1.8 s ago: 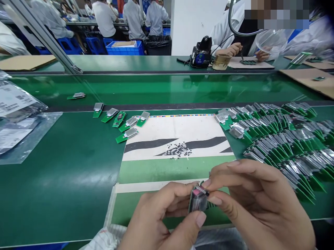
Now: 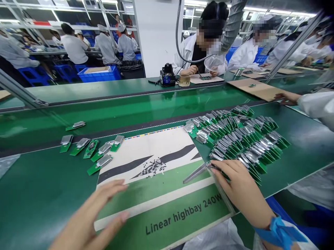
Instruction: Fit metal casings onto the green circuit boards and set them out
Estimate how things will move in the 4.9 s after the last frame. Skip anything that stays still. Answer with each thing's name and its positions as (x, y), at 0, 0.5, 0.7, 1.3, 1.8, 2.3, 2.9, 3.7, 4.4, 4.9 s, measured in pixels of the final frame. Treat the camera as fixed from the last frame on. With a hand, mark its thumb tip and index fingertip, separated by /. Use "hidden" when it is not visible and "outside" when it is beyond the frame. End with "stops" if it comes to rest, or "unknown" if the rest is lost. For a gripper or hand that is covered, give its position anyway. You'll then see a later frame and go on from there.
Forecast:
green circuit board with metal casing: (76, 126) (76, 126) (76, 126) hidden hidden (100, 140) outside outside outside outside
left hand: (117, 205)/(119, 185) (113, 155)/(110, 148) (120, 139)/(117, 133) (115, 126)/(113, 127) (112, 115)/(111, 115) (122, 130)/(110, 136) (176, 246)/(142, 241) outside outside unknown
right hand: (213, 169)/(209, 164) (198, 171)/(197, 166) (176, 170)/(174, 172) (174, 166)/(170, 174) (171, 156)/(166, 158) (182, 158)/(179, 157) (202, 212)/(201, 224) (194, 242)/outside (190, 237)/(209, 247) (195, 243)/(204, 232)

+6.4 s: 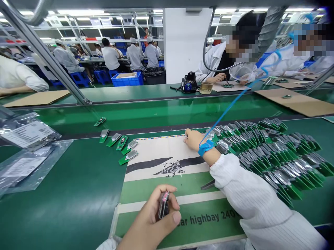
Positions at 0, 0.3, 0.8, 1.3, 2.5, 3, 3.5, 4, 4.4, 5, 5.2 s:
green circuit board with metal casing: (164, 205) (158, 201) (159, 208) (163, 208) hidden hidden hidden (172, 198) outside (190, 246) (189, 242)
green circuit board with metal casing: (186, 137) (189, 142) stops
green circuit board with metal casing: (100, 122) (100, 122) (100, 122) (100, 122) (130, 118) (136, 131) (141, 141) (145, 151) stops
left hand: (180, 210)/(176, 194) (158, 188)/(165, 177) (161, 200)/(167, 183) (161, 205)/(167, 184) (138, 123)/(134, 126) unknown
right hand: (183, 137)/(185, 134) (183, 147)/(184, 142) (176, 173)/(179, 173) (186, 167)/(182, 168) (213, 181)/(210, 186) unknown

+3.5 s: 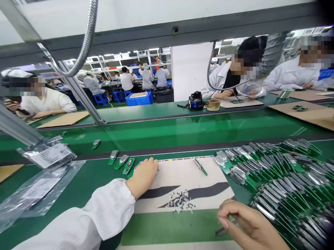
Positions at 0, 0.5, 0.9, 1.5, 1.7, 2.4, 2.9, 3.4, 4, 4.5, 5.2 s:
green circuit board with metal casing: hidden outside hidden outside outside outside outside outside (196, 208) (207, 162) (211, 170)
green circuit board with metal casing: (148, 166) (153, 176) stops
green circuit board with metal casing: (96, 144) (96, 144) (96, 144) (96, 144) (96, 144) (96, 144) (96, 144) (96, 144) (96, 144) (116, 163) (146, 193)
left hand: (163, 171)/(161, 168) outside/(188, 249) outside outside outside outside outside outside (187, 206)/(178, 176) (164, 134)/(163, 133) (146, 185)/(153, 187)
right hand: (220, 215)/(220, 224) outside unknown

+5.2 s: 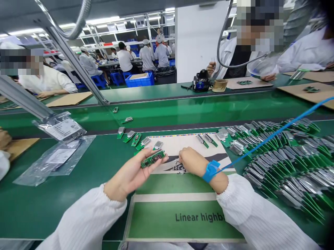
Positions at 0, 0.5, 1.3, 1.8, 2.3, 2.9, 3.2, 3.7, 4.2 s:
green circuit board with metal casing: (152, 159) (172, 203) (201, 227) (207, 235) (206, 232) (204, 230) (203, 229) (201, 223) (204, 204)
left hand: (153, 150)/(159, 151) (180, 201)/(180, 187) (205, 228)/(205, 216) (214, 241)/(214, 220) (216, 243)/(215, 221) (214, 242)/(213, 224) (216, 244)/(215, 226) (210, 237)/(208, 220) (212, 221)/(217, 205)
right hand: (177, 160)/(179, 158) (201, 175)/(193, 178) (226, 217)/(218, 224) (234, 235)/outside (229, 234)/outside (225, 225)/outside (226, 225)/outside (220, 224)/(240, 231) (217, 198)/(227, 194)

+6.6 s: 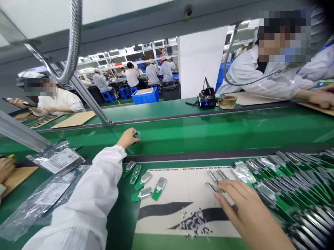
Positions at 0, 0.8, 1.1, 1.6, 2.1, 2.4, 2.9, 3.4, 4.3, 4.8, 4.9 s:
green circuit board with metal casing: (213, 190) (219, 197) stops
green circuit board with metal casing: hidden (157, 210) (154, 220) outside hidden hidden hidden hidden hidden hidden hidden
green circuit board with metal casing: hidden (163, 211) (161, 218) (156, 218) stops
green circuit board with metal casing: (136, 135) (178, 190) stops
left hand: (142, 136)/(141, 133) (170, 227)/(165, 207) (162, 229)/(161, 213) outside outside outside outside unknown
right hand: (218, 196)/(216, 194) (195, 213)/(199, 215) (196, 212)/(200, 214) (215, 221)/(210, 223) outside outside outside unknown

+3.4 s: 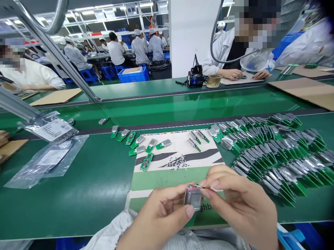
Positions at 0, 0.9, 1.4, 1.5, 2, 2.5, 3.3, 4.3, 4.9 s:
green circuit board with metal casing: (193, 199) (194, 200) (194, 205) (194, 205) (194, 203) (195, 203) (193, 199) (190, 187) (200, 144)
left hand: (199, 207)/(205, 181) (204, 212)/(209, 182) (201, 220)/(203, 181) (200, 221)/(205, 184) (199, 219)/(208, 182) (201, 221)/(211, 183) (196, 213)/(207, 180) (189, 201)/(202, 173) (172, 111)/(171, 106)
right hand: (207, 189)/(210, 188) (210, 192)/(229, 209) (215, 197)/(240, 236) (214, 198)/(239, 238) (209, 194)/(234, 212) (211, 191)/(238, 218) (209, 198)/(223, 193) (199, 181)/(200, 176) (203, 138)/(206, 140)

